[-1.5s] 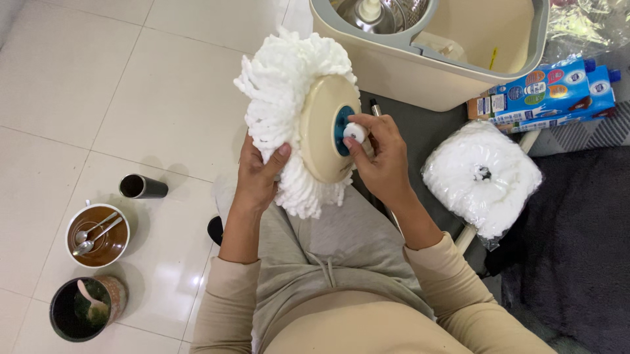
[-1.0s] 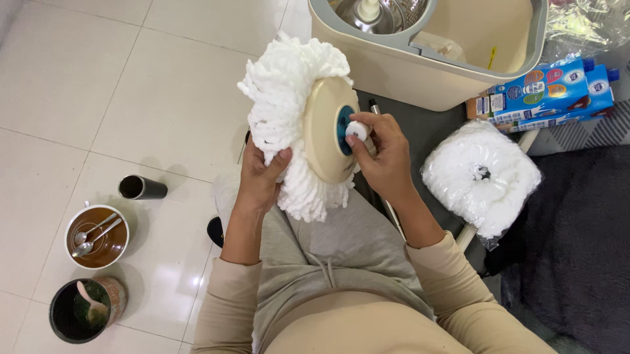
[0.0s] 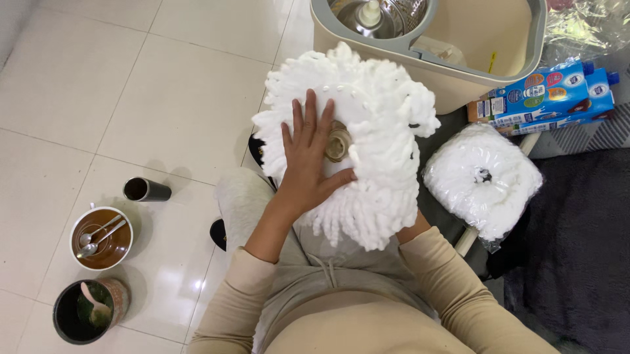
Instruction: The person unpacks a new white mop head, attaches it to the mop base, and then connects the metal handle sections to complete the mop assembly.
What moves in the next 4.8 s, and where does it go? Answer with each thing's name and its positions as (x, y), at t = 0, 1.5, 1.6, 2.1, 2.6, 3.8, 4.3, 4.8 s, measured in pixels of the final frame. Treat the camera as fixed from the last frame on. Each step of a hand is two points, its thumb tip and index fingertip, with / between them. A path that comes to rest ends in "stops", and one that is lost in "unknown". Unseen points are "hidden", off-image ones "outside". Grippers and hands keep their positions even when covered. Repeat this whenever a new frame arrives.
white fluffy mop head: (346, 146) (283, 157) (285, 154) (286, 149) (279, 132) (320, 192) (321, 190) (316, 193)
beige round mop base with blue centre: (337, 143) (326, 149) (328, 148) (333, 133) (423, 121) (323, 177) (323, 183) (329, 187)
left hand: (363, 175)/(333, 101) (289, 149)/(292, 115) (290, 148)/(292, 115) (304, 151)/(307, 123) (304, 164)/(297, 127) (283, 158)/(279, 149) (306, 153)/(287, 162) (305, 159)/(292, 164)
right hand: (353, 146)/(349, 130) (334, 162)/(338, 130) (335, 158)/(341, 126) (353, 137)/(360, 116) (446, 123)/(441, 113) (328, 179)/(321, 161) (323, 190)/(317, 172) (342, 149)/(342, 164)

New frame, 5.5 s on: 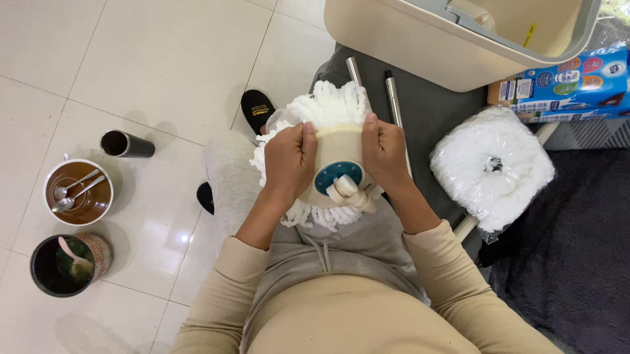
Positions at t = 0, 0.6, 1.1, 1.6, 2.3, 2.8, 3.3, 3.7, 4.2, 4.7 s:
white fluffy mop head: (323, 155) (349, 93) (350, 116) (353, 126) (353, 115) (342, 82) (351, 109) (330, 105) (326, 139) (325, 152)
beige round mop base with blue centre: (339, 169) (352, 139) (358, 161) (366, 165) (367, 152) (363, 137) (361, 160) (371, 131) (342, 117) (329, 127)
small beige locking collar: (366, 204) (358, 183) hidden hidden (335, 178) (344, 142) (360, 166) (421, 96) (384, 72) (377, 87)
left hand: (310, 125)/(305, 145) (313, 132)/(309, 121) (355, 171)/(322, 143) (363, 171)/(332, 166) (264, 86)/(255, 83) (342, 159)/(338, 134) (349, 152)/(346, 138) (270, 97)/(295, 93) (287, 108)/(307, 102) (273, 108)/(290, 102)
right hand: (368, 116)/(369, 148) (418, 112)/(389, 114) (414, 117)/(385, 120) (423, 121)/(381, 120) (389, 133)/(398, 121) (427, 110)/(396, 97) (414, 107)/(384, 126) (423, 104)/(407, 92) (410, 109)/(372, 107) (395, 121)/(375, 137)

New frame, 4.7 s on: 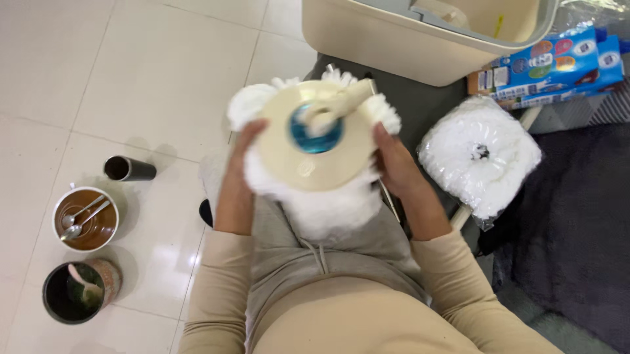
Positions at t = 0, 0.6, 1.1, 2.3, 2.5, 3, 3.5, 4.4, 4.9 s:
white fluffy mop head: (315, 157) (298, 172) (310, 160) stops
beige round mop base with blue centre: (315, 133) (301, 161) (310, 154) (318, 151) (319, 151) (317, 151) (311, 147) stops
spare mop head in plastic wrap: (479, 154) (479, 154) (479, 154) (505, 138) (487, 127) stops
metal handle section with black tip: (353, 88) (353, 88) (430, 158) (410, 165) stops
metal handle section with beige grip: (461, 216) (461, 216) (461, 216) (461, 216) (461, 216) (556, 165) (600, 100) (411, 143) (424, 138)
small beige locking collar: (360, 91) (343, 147) (345, 139) (343, 132) (336, 130) (330, 129) (319, 128) stops
left hand: (260, 119)/(277, 112) (258, 134)/(273, 129) (275, 95)/(267, 99) (352, 145)/(347, 128) (348, 144)/(346, 127) (342, 142)/(340, 125) (334, 139)/(327, 120) (331, 146)/(321, 131) (334, 141)/(323, 126)
right hand: (378, 122)/(361, 139) (364, 165)/(376, 130) (400, 157)/(395, 152) (517, 154)/(520, 149) (502, 159)/(511, 156) (516, 165)/(517, 172) (503, 122)/(487, 128) (398, 161)/(412, 163) (407, 172)/(412, 165)

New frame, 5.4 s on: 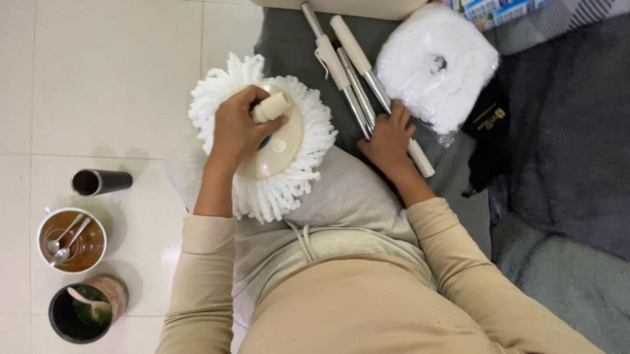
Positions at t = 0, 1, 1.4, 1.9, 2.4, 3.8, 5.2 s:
beige round mop base with blue centre: (264, 133) (270, 131) (267, 132) (271, 137) (272, 137) (284, 132) (269, 136)
metal handle section with locking lever: (345, 87) (341, 74) (343, 62) (429, 29) (486, 17) outside outside
metal handle section with black tip: (366, 110) (378, 77) (364, 66) (376, 79) (480, 40) (404, 102) (404, 102)
small beige locking collar: (276, 105) (272, 93) (261, 117) (277, 125) (293, 111) (320, 100) (293, 104)
left hand: (285, 120)/(271, 105) (284, 101)/(271, 94) (276, 116)/(260, 110) (294, 130)/(283, 120) (300, 124)/(296, 112) (322, 117)/(316, 104) (300, 116)/(293, 100)
right hand: (361, 143)/(379, 124) (365, 114)/(358, 82) (354, 117)/(342, 81) (381, 73)/(380, 37) (438, 51)/(462, 12) outside (397, 16)/outside

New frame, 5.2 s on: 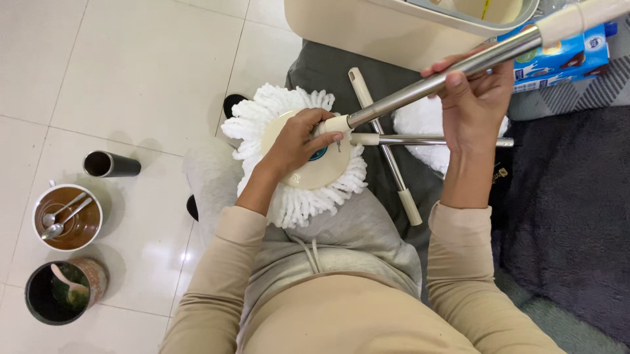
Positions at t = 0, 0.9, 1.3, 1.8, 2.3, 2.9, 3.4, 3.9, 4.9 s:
metal handle section with locking lever: (492, 57) (490, 74) (493, 72) (465, 76) (359, 90) (354, 92) (408, 85) (420, 91) (500, 81)
small beige locking collar: (337, 126) (333, 126) (335, 127) (343, 128) (345, 130) (344, 132) (372, 116) (380, 95) (447, 51)
left hand: (342, 138)/(336, 123) (342, 142)/(331, 124) (343, 143)/(332, 124) (349, 141)/(332, 122) (351, 149)/(332, 124) (350, 151)/(337, 125) (343, 146)/(333, 129) (340, 149)/(332, 130) (371, 127)/(365, 71)
right hand: (450, 72)/(472, 54) (439, 87)/(453, 76) (440, 71)/(447, 75) (433, 81)/(434, 84) (348, 131)/(351, 123) (342, 135)/(345, 122) (373, 121)/(375, 105) (395, 99)/(389, 84) (456, 73)/(468, 48)

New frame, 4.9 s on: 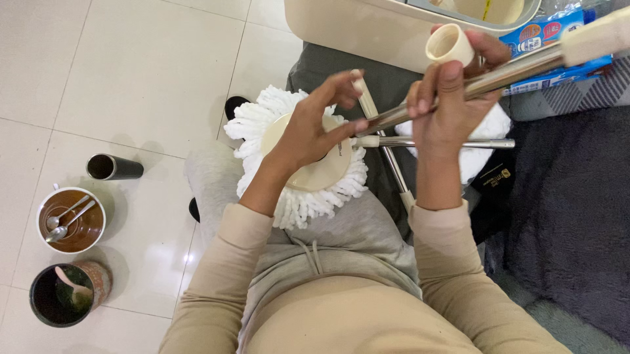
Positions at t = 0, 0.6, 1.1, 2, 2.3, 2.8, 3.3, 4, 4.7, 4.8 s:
metal handle section with locking lever: (502, 76) (515, 90) (506, 87) (510, 84) (514, 84) (512, 82) (513, 83) (507, 88) (498, 89) (500, 93)
small beige locking collar: (448, 46) (334, 81) (343, 106) (350, 117) (352, 112) (333, 108) (348, 109) (320, 96) (348, 109) (352, 116)
left hand: (372, 124)/(365, 68) (331, 83)/(334, 62) (346, 114)/(345, 93) (358, 129)/(352, 105) (361, 127)/(351, 101) (340, 123)/(341, 88) (361, 126)/(358, 88) (326, 98)/(318, 105) (354, 124)/(332, 105) (358, 135)/(349, 96)
right hand: (457, 68)/(470, 43) (593, 57)/(534, 70) (566, 63)/(509, 78) (569, 51)/(511, 85) (564, 53)/(518, 76) (556, 63)/(510, 78) (517, 67)/(478, 82) (548, 72)/(503, 84) (542, 70)/(497, 84) (542, 74)/(500, 87)

